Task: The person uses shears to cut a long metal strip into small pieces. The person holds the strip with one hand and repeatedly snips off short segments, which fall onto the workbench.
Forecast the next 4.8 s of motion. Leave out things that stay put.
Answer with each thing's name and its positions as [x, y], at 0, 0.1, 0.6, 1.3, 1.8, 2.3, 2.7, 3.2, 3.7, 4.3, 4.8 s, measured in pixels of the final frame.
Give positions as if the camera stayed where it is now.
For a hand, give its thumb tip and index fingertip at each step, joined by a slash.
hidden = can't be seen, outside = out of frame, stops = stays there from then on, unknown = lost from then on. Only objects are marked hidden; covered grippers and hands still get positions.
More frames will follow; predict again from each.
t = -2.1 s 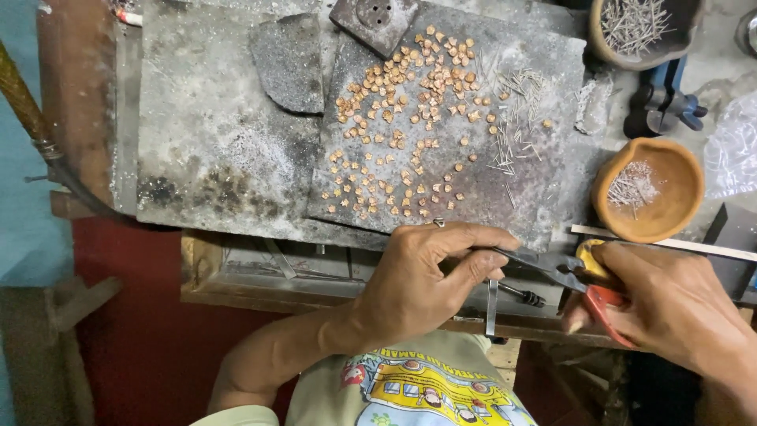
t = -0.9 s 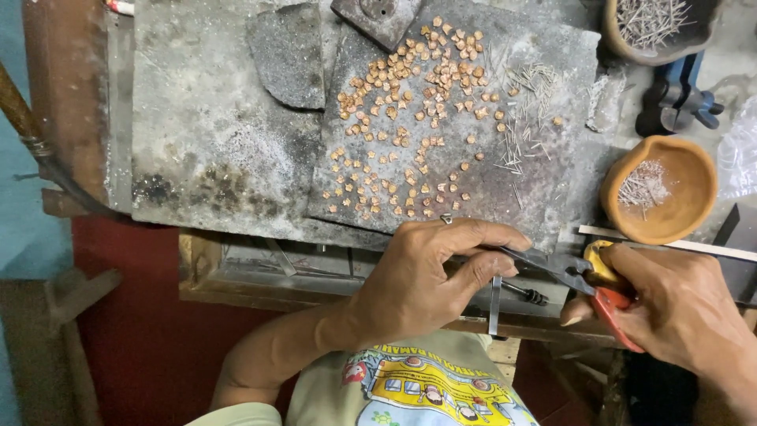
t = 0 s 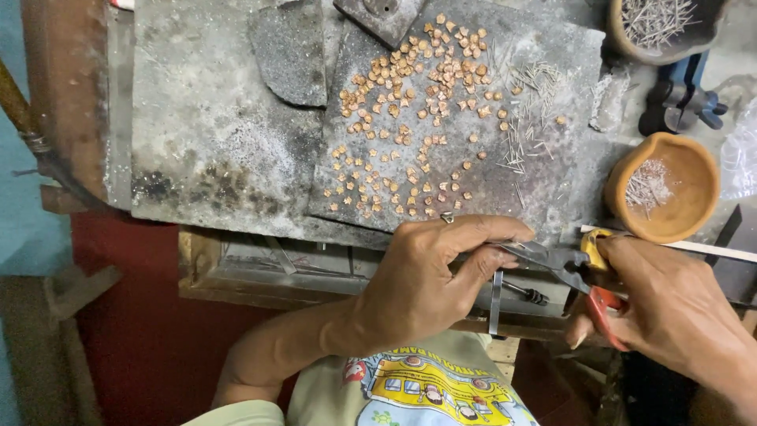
left hand: [500, 251]/[528, 239] [502, 252]/[528, 239] [507, 254]/[529, 240] [499, 254]/[521, 218] [490, 265]/[508, 224] [505, 270]/[517, 225] [504, 266]/[519, 224] [509, 255]/[526, 246] [509, 252]/[531, 236] [514, 258]/[530, 243] [513, 254]/[536, 230]
right hand: [595, 298]/[620, 285] [595, 299]/[623, 290] [569, 317]/[631, 293] [566, 306]/[621, 293] [582, 309]/[627, 298] [580, 302]/[616, 294] [575, 303]/[626, 305] [567, 309]/[621, 294] [585, 299]/[622, 295] [572, 302]/[618, 295] [586, 294]/[617, 300]

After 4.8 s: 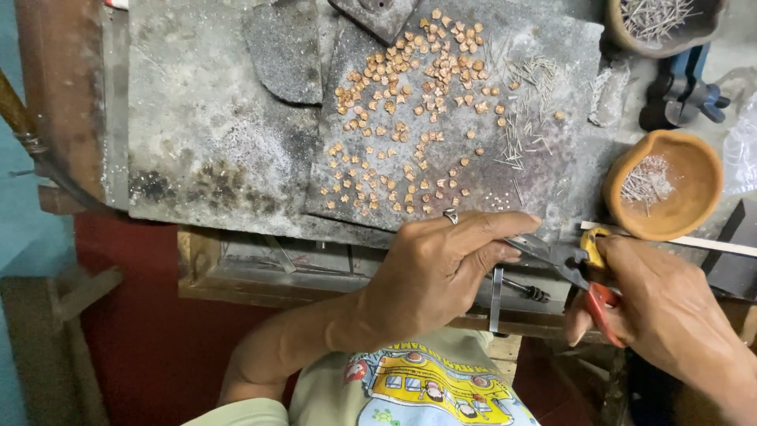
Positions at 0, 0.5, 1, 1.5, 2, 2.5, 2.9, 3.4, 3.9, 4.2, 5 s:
left hand: [510, 249]/[533, 225] [514, 255]/[535, 226] [509, 239]/[529, 233] [499, 247]/[521, 206] [503, 258]/[520, 208] [507, 255]/[526, 215] [508, 254]/[535, 238] [505, 247]/[529, 230] [501, 241]/[524, 221] [503, 243]/[524, 226] [508, 249]/[528, 218]
right hand: [586, 289]/[618, 295] [580, 293]/[619, 295] [584, 278]/[611, 275] [591, 295]/[615, 284] [583, 295]/[616, 290] [581, 297]/[621, 288] [583, 294]/[618, 293] [584, 293]/[622, 287] [569, 298]/[630, 289] [568, 301]/[624, 289] [581, 299]/[625, 290]

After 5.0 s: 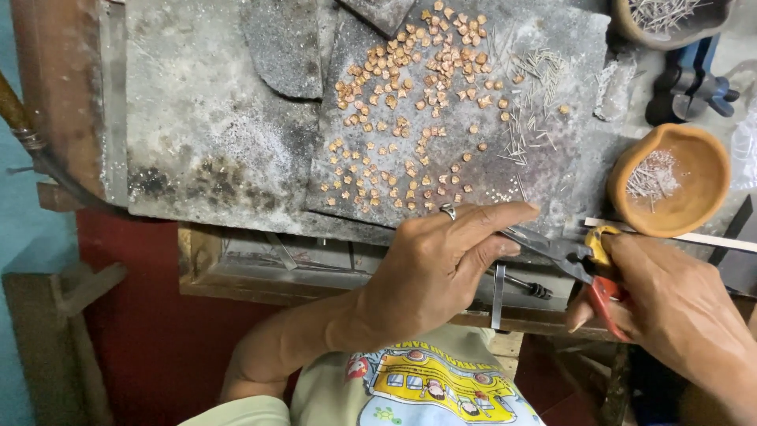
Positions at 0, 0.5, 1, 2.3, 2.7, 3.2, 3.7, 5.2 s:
left hand: [512, 247]/[532, 215] [516, 247]/[532, 216] [508, 246]/[530, 235] [511, 239]/[528, 226] [508, 244]/[532, 213] [509, 244]/[530, 232] [496, 236]/[522, 190] [508, 244]/[525, 236]
right hand: [584, 297]/[629, 289] [577, 297]/[618, 289] [579, 292]/[614, 288] [589, 291]/[618, 286] [584, 297]/[627, 288] [577, 294]/[610, 290] [598, 292]/[630, 290] [572, 306]/[618, 289]

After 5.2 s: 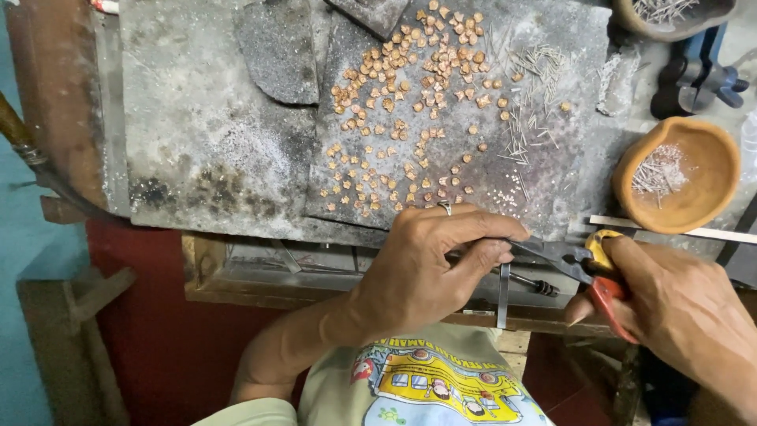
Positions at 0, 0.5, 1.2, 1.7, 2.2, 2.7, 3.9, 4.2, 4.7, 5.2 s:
left hand: [508, 247]/[525, 238] [515, 247]/[534, 232] [510, 240]/[528, 223] [511, 235]/[530, 223] [509, 252]/[520, 200] [508, 254]/[518, 202] [509, 250]/[528, 221] [510, 252]/[527, 222] [513, 253]/[528, 233] [510, 244]/[528, 210]
right hand: [578, 304]/[625, 286] [590, 297]/[631, 284] [577, 304]/[631, 281] [585, 284]/[617, 286] [590, 298]/[616, 278] [586, 296]/[625, 287] [589, 301]/[622, 294] [590, 298]/[621, 290] [585, 302]/[617, 292] [592, 295]/[626, 289]

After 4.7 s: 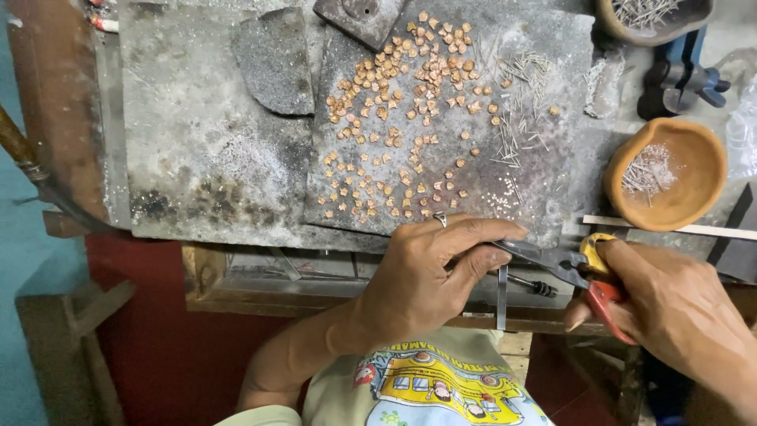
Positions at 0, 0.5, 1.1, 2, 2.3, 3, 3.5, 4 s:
left hand: [507, 254]/[520, 235] [503, 246]/[519, 213] [498, 255]/[494, 214] [500, 260]/[512, 219] [503, 262]/[512, 217] [506, 252]/[526, 236] [507, 249]/[520, 228] [507, 247]/[522, 229]
right hand: [582, 301]/[612, 291] [588, 294]/[621, 288] [593, 297]/[612, 307] [585, 305]/[614, 288] [588, 307]/[612, 298] [588, 297]/[606, 286] [577, 304]/[620, 278] [573, 299]/[616, 286]

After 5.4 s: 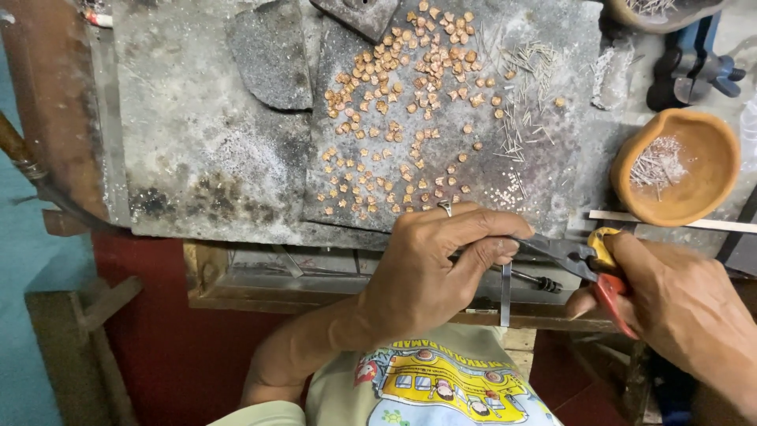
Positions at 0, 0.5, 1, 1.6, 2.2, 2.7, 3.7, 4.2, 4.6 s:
shears with red and yellow handles: [581, 260] [598, 254] [582, 267] [578, 265] stops
left hand: [515, 244]/[527, 234] [502, 246]/[512, 198] [507, 253]/[525, 208] [507, 248]/[527, 237] [504, 240]/[527, 223] [507, 240]/[524, 221] [502, 238]/[524, 225] [511, 244]/[526, 221] [511, 243]/[527, 234]
right hand: [583, 296]/[611, 276] [606, 292]/[637, 288] [585, 303]/[630, 289] [585, 302]/[610, 285] [588, 289]/[623, 289] [579, 296]/[633, 283] [582, 294]/[631, 277] [575, 305]/[631, 280] [584, 290]/[612, 278]

